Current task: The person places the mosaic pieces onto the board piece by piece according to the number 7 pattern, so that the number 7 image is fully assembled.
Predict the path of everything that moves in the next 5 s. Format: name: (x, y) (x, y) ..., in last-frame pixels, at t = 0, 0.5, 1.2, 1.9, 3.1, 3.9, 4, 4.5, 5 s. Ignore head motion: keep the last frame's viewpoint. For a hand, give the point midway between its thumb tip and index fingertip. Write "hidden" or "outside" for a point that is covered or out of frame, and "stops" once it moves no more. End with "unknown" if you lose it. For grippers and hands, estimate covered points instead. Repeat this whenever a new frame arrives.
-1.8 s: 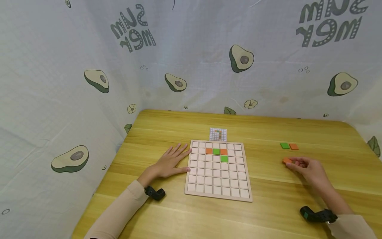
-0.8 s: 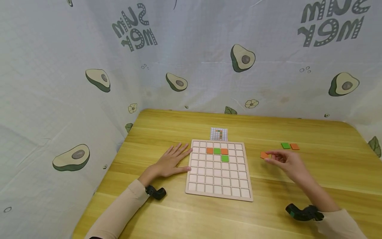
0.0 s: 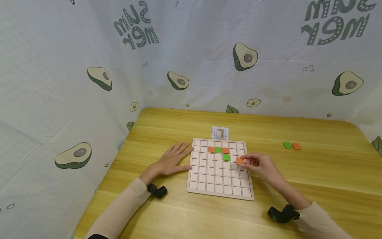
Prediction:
orange square mosaic tile: (240, 161) (231, 163) (228, 164) stops
right hand: (249, 164) (240, 165) (236, 165) (235, 166) (275, 146) (295, 142) stops

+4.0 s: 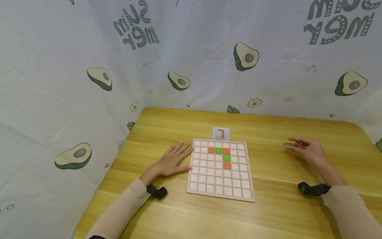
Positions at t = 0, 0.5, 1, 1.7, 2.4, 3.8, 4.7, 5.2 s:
green square mosaic tile: (288, 145) (289, 145) (289, 146) (287, 144) (280, 145) (235, 168) (228, 173) (227, 173)
right hand: (297, 143) (298, 145) (298, 146) (299, 146) (291, 147) (244, 171) (237, 175) (236, 175)

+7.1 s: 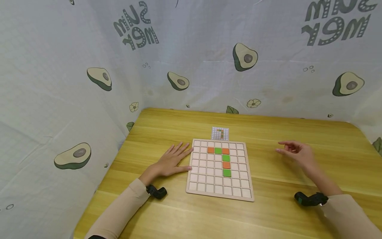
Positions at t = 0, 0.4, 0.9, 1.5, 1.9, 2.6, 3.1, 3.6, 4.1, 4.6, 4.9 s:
orange square mosaic tile: (296, 147) (296, 147) (296, 147) (297, 147) (296, 147) (293, 147) (284, 149) (270, 154) (250, 161) (235, 172) (230, 177)
right hand: (287, 148) (301, 144) (303, 146) (306, 147) (306, 148) (304, 148) (295, 151) (281, 157) (260, 165) (244, 175) (239, 179)

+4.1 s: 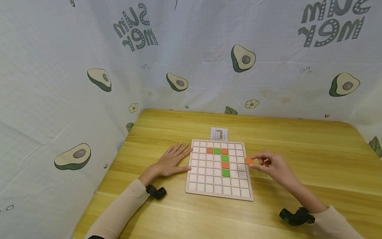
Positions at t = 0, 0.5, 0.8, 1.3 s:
orange square mosaic tile: (249, 161) (234, 172) (230, 176) (227, 180)
right hand: (259, 164) (243, 174) (238, 179) (235, 183)

